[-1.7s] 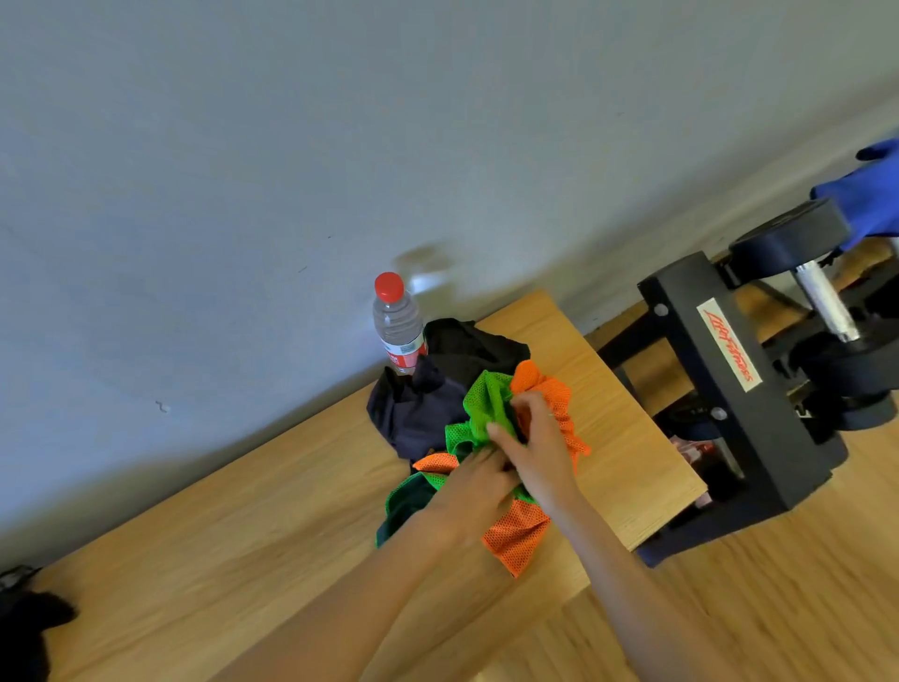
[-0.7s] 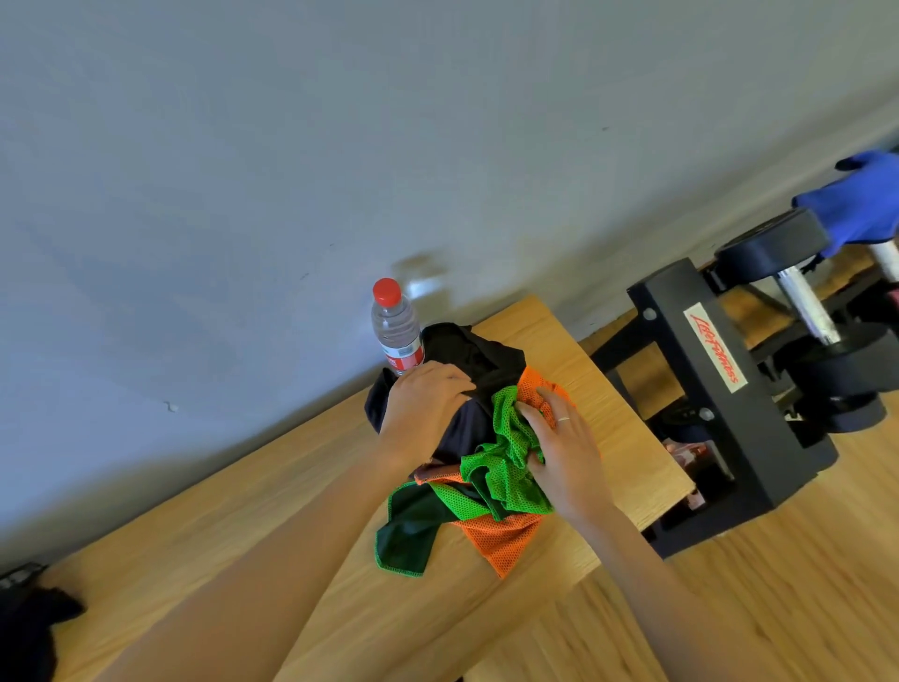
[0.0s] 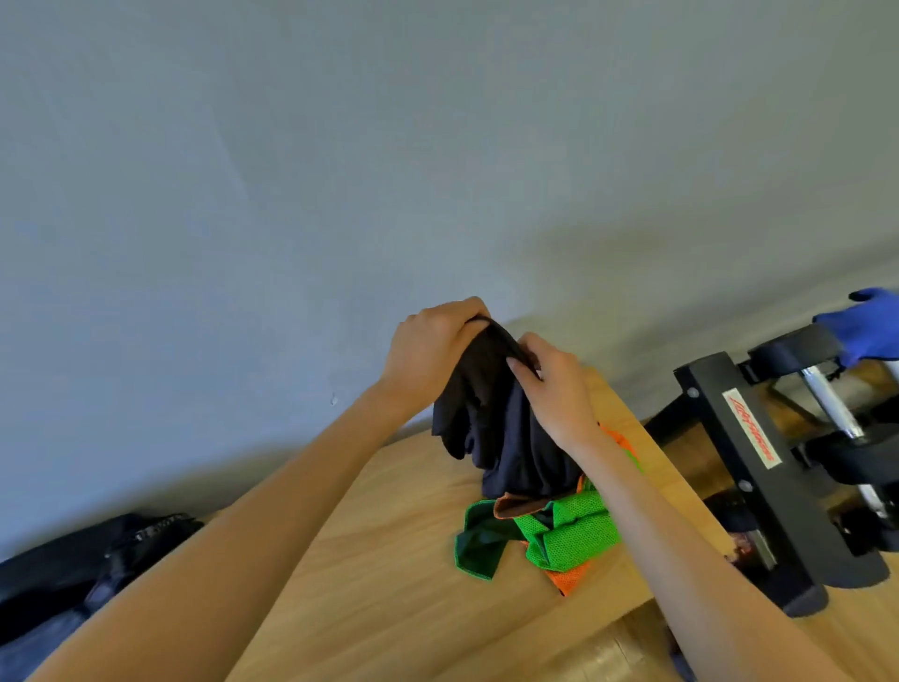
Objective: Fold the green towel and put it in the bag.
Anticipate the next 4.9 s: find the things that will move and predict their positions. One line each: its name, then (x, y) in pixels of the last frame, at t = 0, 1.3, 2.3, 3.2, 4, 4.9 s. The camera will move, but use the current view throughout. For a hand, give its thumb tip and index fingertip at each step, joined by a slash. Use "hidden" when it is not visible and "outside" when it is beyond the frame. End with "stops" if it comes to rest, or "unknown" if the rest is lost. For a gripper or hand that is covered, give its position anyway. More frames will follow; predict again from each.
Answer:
black sleeveless top: (508, 422) (327, 567) (357, 532) (325, 557) (348, 538) (264, 473)
left hand: (479, 314)/(486, 328) (222, 593)/(237, 558) (257, 598)/(264, 595) (237, 576)/(225, 583) (280, 538)/(274, 557) (74, 420)/(69, 435)
right hand: (509, 357)/(512, 363) (409, 496)/(410, 482) (332, 569)/(331, 568) (362, 505)/(357, 491) (433, 427)/(422, 431) (377, 315)/(365, 318)

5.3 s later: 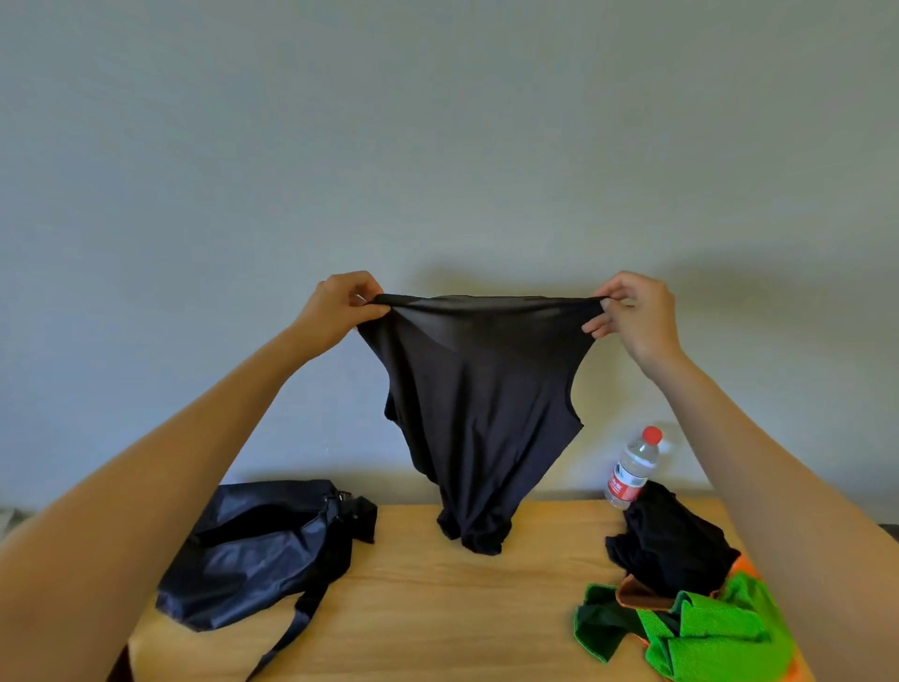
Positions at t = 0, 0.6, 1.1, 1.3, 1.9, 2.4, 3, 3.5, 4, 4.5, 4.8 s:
black sleeveless top: (482, 401) (437, 373) (450, 457) (469, 507) (464, 582) (459, 606) (457, 604) (460, 597) stops
left hand: (382, 310)/(380, 309) (321, 236)/(324, 223) (345, 401)/(346, 403) (359, 489)/(356, 489) (379, 678)/(382, 675) (371, 676)/(378, 672) (398, 586)/(391, 577) (382, 568)/(379, 570) (360, 575)/(361, 563) (362, 582)/(373, 577) (359, 585)/(370, 577)
right hand: (615, 302)/(598, 300) (588, 227)/(590, 233) (572, 386)/(575, 391) (568, 464)/(571, 470) (562, 646)/(566, 652) (545, 646)/(544, 647) (533, 600)/(543, 598) (547, 590)/(551, 591) (548, 575)/(535, 579) (510, 596)/(509, 590) (511, 596)/(514, 595)

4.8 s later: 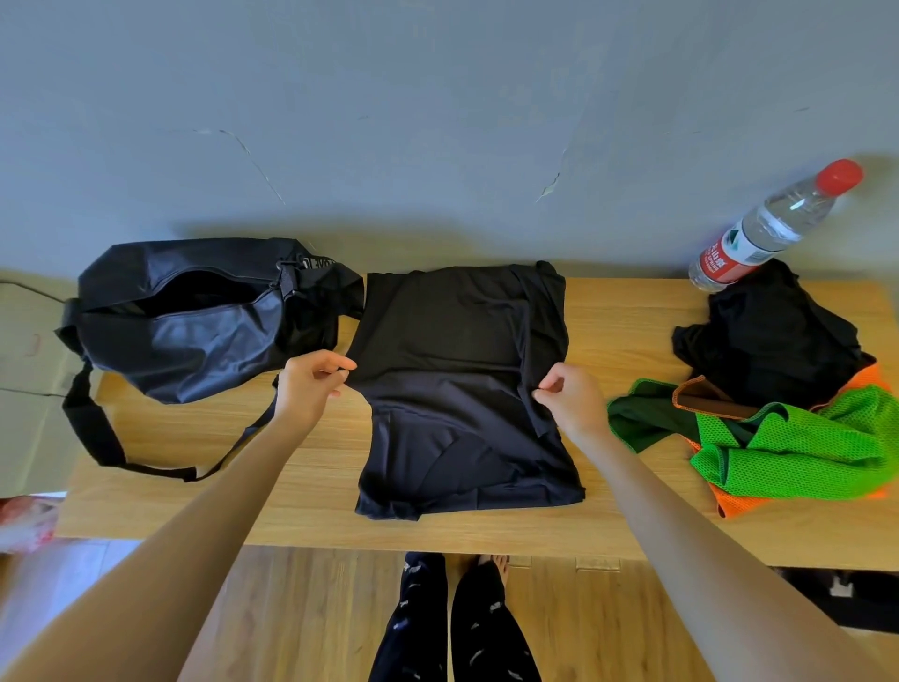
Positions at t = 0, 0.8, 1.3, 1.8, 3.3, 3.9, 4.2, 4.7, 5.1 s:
black sleeveless top: (464, 389) (475, 369) (503, 332) (550, 257) (513, 303) (507, 326) (506, 333) (506, 334) (499, 357)
left hand: (340, 373)/(353, 364) (307, 360)/(317, 347) (270, 299)/(270, 270) (125, 120)/(134, 96) (289, 214)/(287, 202) (356, 362)/(362, 352) (365, 399)/(379, 385) (437, 373)/(444, 329) (441, 408)/(449, 354)
right hand: (536, 394)/(540, 395) (638, 348)/(640, 340) (725, 299)/(724, 256) outside (754, 176)/(745, 183) (669, 339)/(659, 332) (649, 374)/(636, 366) (576, 360)/(563, 316) (551, 401)/(543, 347)

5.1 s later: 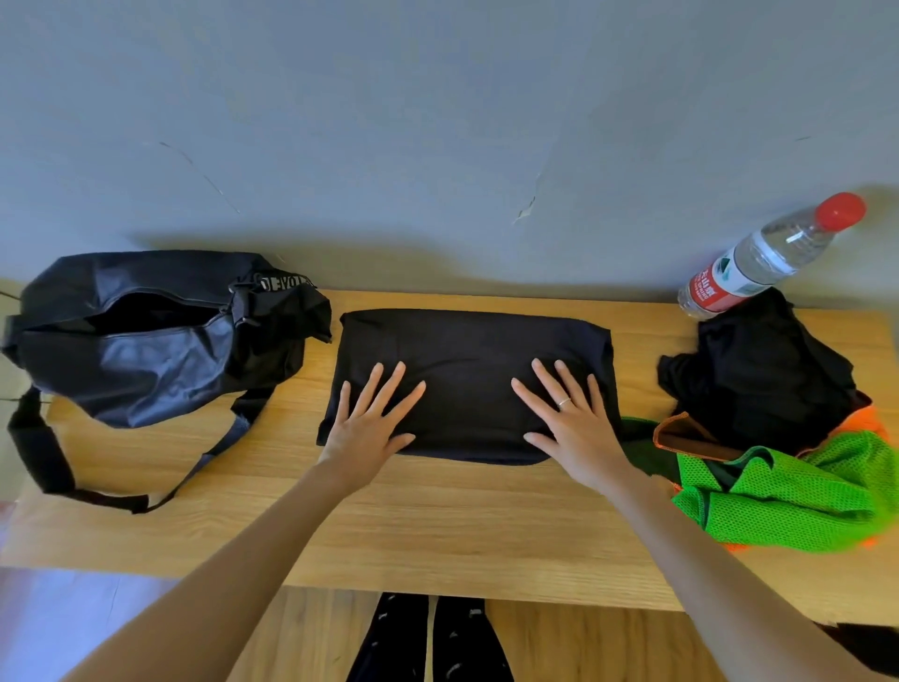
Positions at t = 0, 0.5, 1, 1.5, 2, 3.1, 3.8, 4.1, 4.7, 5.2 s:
black sleeveless top: (472, 385) (455, 438) (451, 435) (459, 429) (456, 438) (373, 448) (361, 430) (370, 428) (383, 416) (396, 412)
left hand: (409, 439)/(418, 381) (386, 487)/(407, 424) (527, 470)/(540, 419) (542, 490)/(550, 443) (612, 497)/(560, 437) (353, 456)/(355, 449) (306, 401)/(294, 374) (319, 375)/(295, 361) (334, 355)/(342, 327) (345, 446)/(360, 439)
right hand: (526, 433)/(518, 377) (535, 454)/(529, 414) (586, 400)/(596, 389) (589, 378)/(606, 354) (588, 396)/(606, 373) (368, 366)/(376, 368) (405, 369)/(406, 344) (414, 368)/(415, 351) (453, 362)/(452, 362) (462, 357)/(462, 353)

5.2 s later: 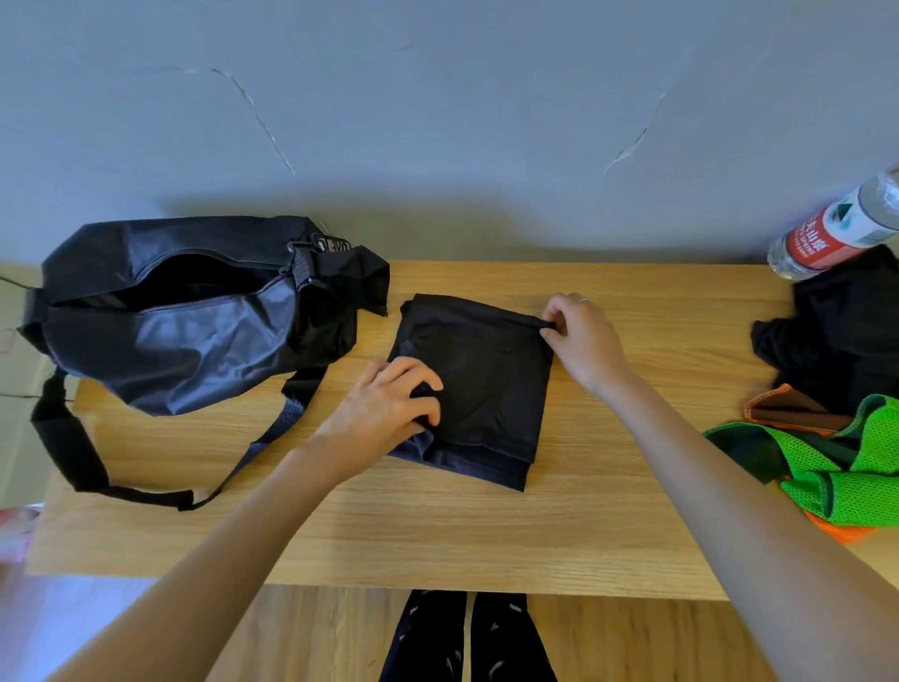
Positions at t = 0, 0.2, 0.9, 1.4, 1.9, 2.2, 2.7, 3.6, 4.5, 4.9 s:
black sleeveless top: (471, 389) (466, 389) (467, 397) (506, 424) (502, 425) (502, 414) (510, 428) (502, 456) (502, 458) (534, 435)
left hand: (415, 429)/(434, 420) (391, 429)/(396, 426) (436, 433)/(449, 355) (489, 438)/(471, 376) (450, 364)/(436, 352) (447, 355)/(442, 347) (440, 432)/(446, 422) (421, 479)/(438, 478) (455, 448)/(440, 409) (469, 420)/(459, 378)
right hand: (541, 326)/(541, 322) (542, 327)/(542, 322) (491, 453)/(494, 365) (540, 455)/(529, 369) (547, 352)/(554, 333) (559, 344)/(562, 333) (582, 417)/(582, 410) (564, 507)/(563, 493) (554, 456)/(573, 445) (612, 416)/(609, 398)

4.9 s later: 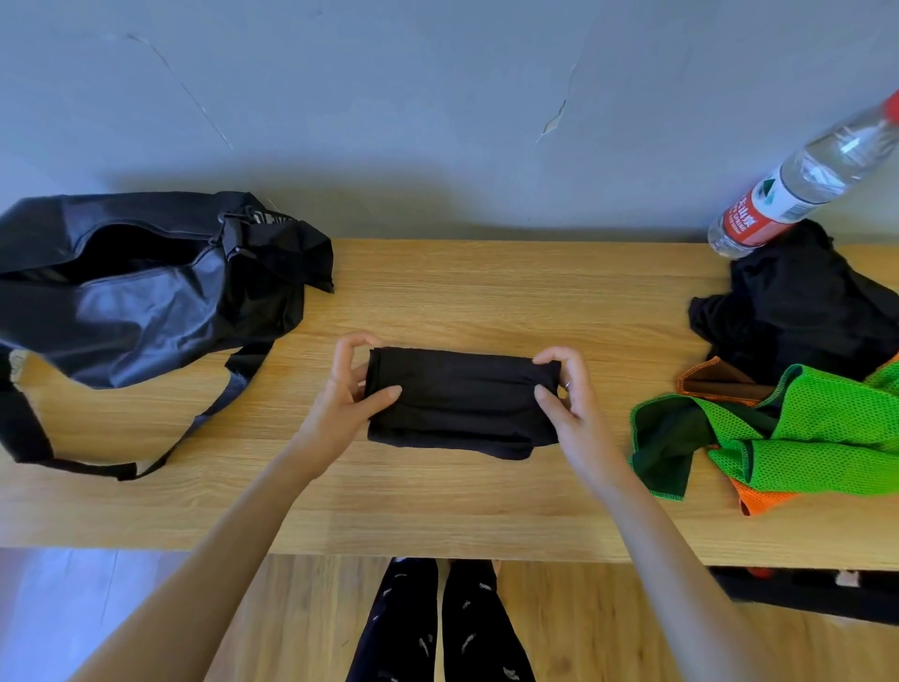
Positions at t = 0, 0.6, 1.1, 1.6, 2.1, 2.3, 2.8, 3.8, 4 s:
black sleeveless top: (459, 402) (441, 381) (163, 334) outside (94, 243) (116, 252) (94, 241) (121, 275) (122, 275)
left hand: (397, 389)/(387, 347) (362, 410)/(365, 318) (78, 377)/(58, 273) outside (48, 275)/(45, 213) (71, 281)/(70, 223) (77, 280)/(56, 200) (171, 324)/(184, 269) (175, 318)/(191, 269)
right hand: (536, 384)/(530, 365) (518, 409)/(520, 319) (262, 349)/(238, 243) (64, 261)/(40, 180) (160, 258)/(147, 205) (176, 263)/(166, 218) (185, 252)/(158, 188) (209, 217)/(211, 188) (196, 208)/(208, 180)

